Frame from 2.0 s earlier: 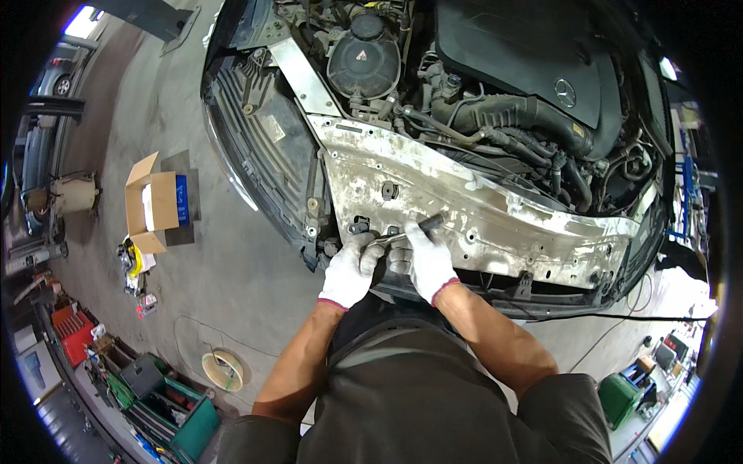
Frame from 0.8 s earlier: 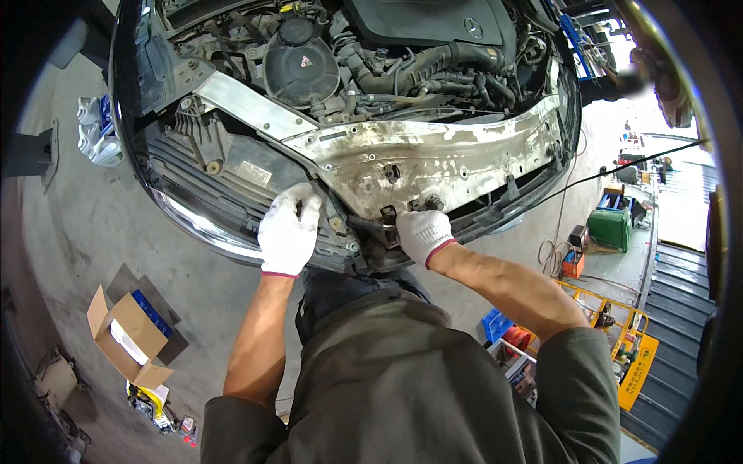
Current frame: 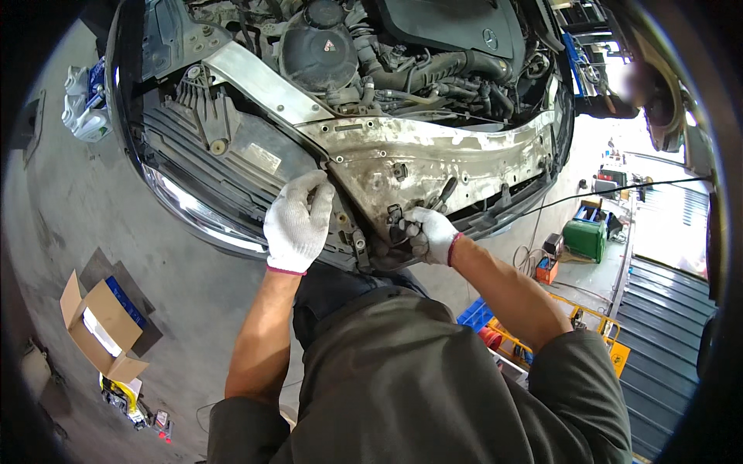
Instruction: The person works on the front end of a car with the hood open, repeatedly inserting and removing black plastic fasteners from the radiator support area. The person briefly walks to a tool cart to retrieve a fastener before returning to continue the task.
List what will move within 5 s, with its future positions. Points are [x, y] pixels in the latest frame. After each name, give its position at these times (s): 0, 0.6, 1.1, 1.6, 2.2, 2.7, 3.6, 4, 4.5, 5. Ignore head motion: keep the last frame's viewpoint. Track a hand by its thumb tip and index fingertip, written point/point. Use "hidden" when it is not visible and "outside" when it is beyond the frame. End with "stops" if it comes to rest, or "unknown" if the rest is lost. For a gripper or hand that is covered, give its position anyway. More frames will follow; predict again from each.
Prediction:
black-handled ratchet wrench: [442, 198] [403, 224] [398, 239] [414, 213] [409, 226] [439, 186] [433, 187] [438, 193] [419, 190] [464, 217]
left hand: [324, 186]/[318, 177] [329, 178]/[318, 166] [327, 178]/[320, 166] [331, 180]/[323, 170] [330, 177]/[322, 165] [335, 177]/[324, 167] [350, 183]/[355, 167] [320, 159]/[318, 144] [319, 157]/[315, 144] [387, 225]/[376, 208]
right hand: [403, 219]/[403, 228] [409, 226]/[415, 220] [414, 230]/[421, 220] [403, 221]/[403, 226] [412, 225]/[416, 213] [410, 212]/[410, 221] [403, 226]/[405, 227] [407, 227]/[405, 221] [394, 211]/[398, 228] [450, 227]/[431, 247]

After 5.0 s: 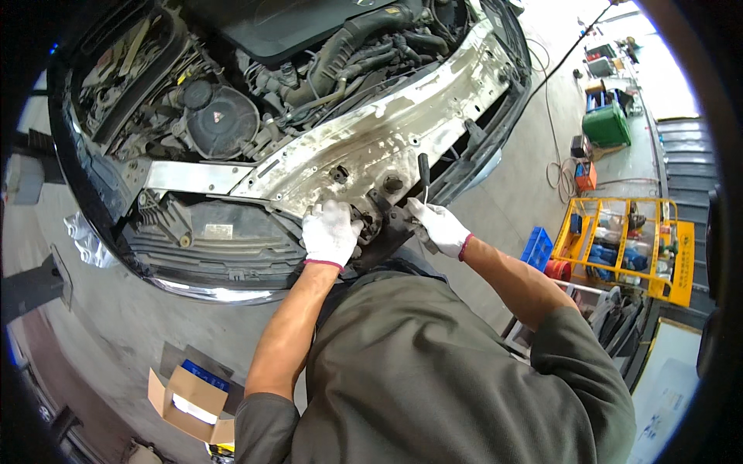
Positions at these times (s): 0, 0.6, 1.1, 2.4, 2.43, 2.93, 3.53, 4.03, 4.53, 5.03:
black-handled ratchet wrench: [425, 182] [431, 202] [420, 209] [406, 184] [403, 183] [368, 202] [371, 206] [360, 190] [386, 183] [388, 173]
left hand: [359, 226]/[343, 215] [355, 227]/[339, 217] [354, 225]/[347, 211] [366, 211]/[365, 204] [365, 212]/[365, 204] [363, 212]/[367, 205] [364, 214]/[369, 206] [361, 217]/[365, 205] [370, 215]/[373, 209] [361, 212]/[371, 204]
right hand: [412, 200]/[408, 226] [418, 205]/[411, 223] [406, 211]/[399, 230] [369, 203]/[378, 215] [368, 203]/[376, 215] [373, 222]/[379, 225] [375, 224]/[381, 225] [373, 219]/[380, 215] [377, 223]/[378, 220] [365, 210]/[373, 225]

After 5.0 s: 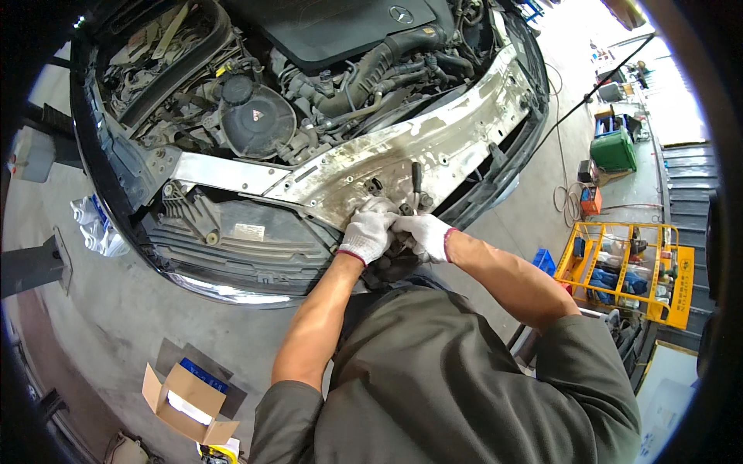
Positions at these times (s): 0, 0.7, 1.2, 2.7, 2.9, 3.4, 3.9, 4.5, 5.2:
black-handled ratchet wrench: [417, 189] [393, 189] [420, 192] [400, 220] [422, 193] [413, 209] [424, 203] [405, 207] [401, 213]
right hand: [392, 223]/[399, 238] [393, 227]/[412, 229] [397, 225]/[400, 232] [399, 233]/[411, 231] [398, 207]/[398, 228] [403, 211]/[404, 236] [396, 218]/[397, 241] [391, 225]/[398, 239] [404, 237]/[408, 231]

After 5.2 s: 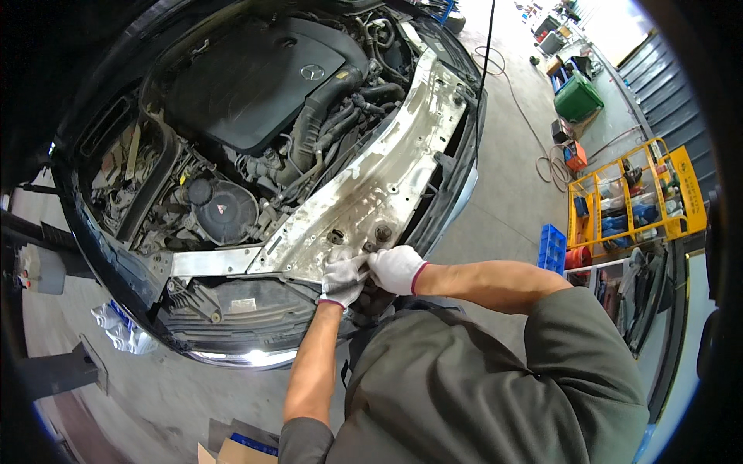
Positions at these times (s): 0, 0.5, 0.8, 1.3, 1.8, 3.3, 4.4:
black-handled ratchet wrench: [370, 251] [423, 223] [411, 216] [417, 196] [412, 203] [416, 223] [427, 232]
left hand: [366, 267]/[366, 257] [374, 271]/[372, 264] [373, 264]/[363, 260] [266, 215]/[270, 208] [300, 197]/[295, 202] [292, 240]/[296, 229] [356, 257]/[351, 268]
right hand: [379, 271]/[383, 264] [413, 243]/[402, 237] [403, 240]/[399, 246] [408, 233]/[412, 234] [392, 234]/[393, 235] [431, 227]/[423, 224] [449, 236]/[434, 228]

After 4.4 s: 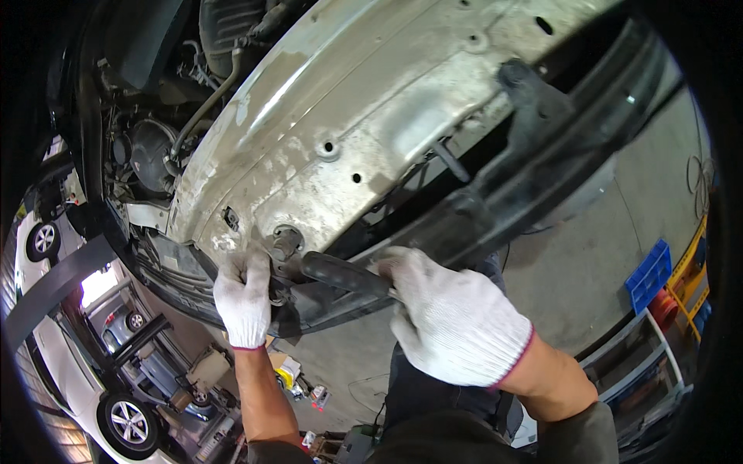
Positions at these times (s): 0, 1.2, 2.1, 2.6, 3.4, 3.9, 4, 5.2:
black-handled ratchet wrench: [362, 281] [346, 262] [352, 277] [331, 286] [320, 285] [349, 334] [372, 341] hidden
left hand: [257, 253]/[256, 262] [306, 298]/[303, 310] [273, 298]/[283, 298] [232, 164]/[214, 152] [209, 121]/[209, 151] [273, 80]/[252, 105] [272, 80]/[252, 108] unknown
right hand: [413, 313]/[393, 273] [370, 287]/[362, 262] [366, 308]/[363, 274] [358, 312]/[346, 274] [354, 308]/[342, 278] [387, 349]/[361, 317] [400, 357]/[375, 327] unknown

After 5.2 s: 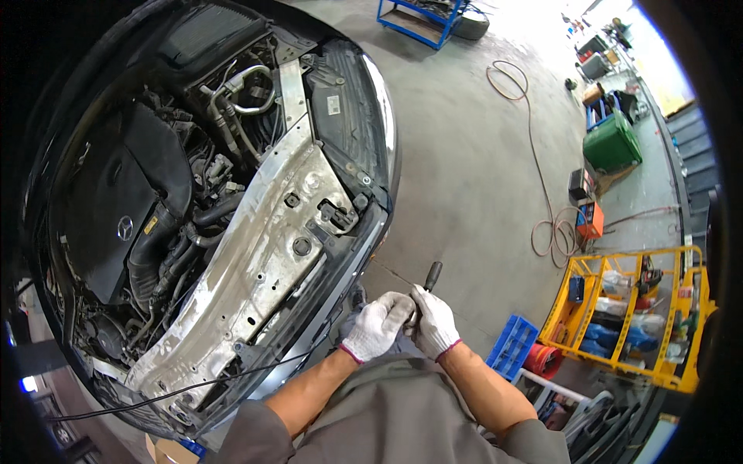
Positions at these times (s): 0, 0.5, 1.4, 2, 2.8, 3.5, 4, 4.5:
black-handled ratchet wrench: [428, 284] [375, 241] [350, 201] [349, 208] [347, 210] [349, 195] [349, 184] [339, 198]
left hand: [408, 305]/[407, 305] [346, 230]/[368, 235] [357, 206]/[350, 212] [343, 214]/[346, 211] [343, 209]/[341, 216] [351, 213]/[343, 220] [352, 202]/[351, 212] [354, 199]/[357, 209]
right hand: [416, 288]/[406, 300] [373, 251]/[376, 230] [356, 203]/[353, 191] [348, 210]/[363, 209] [361, 209]/[360, 204] [310, 251]/[307, 244] [330, 169]/[340, 178] [327, 191]/[329, 196]

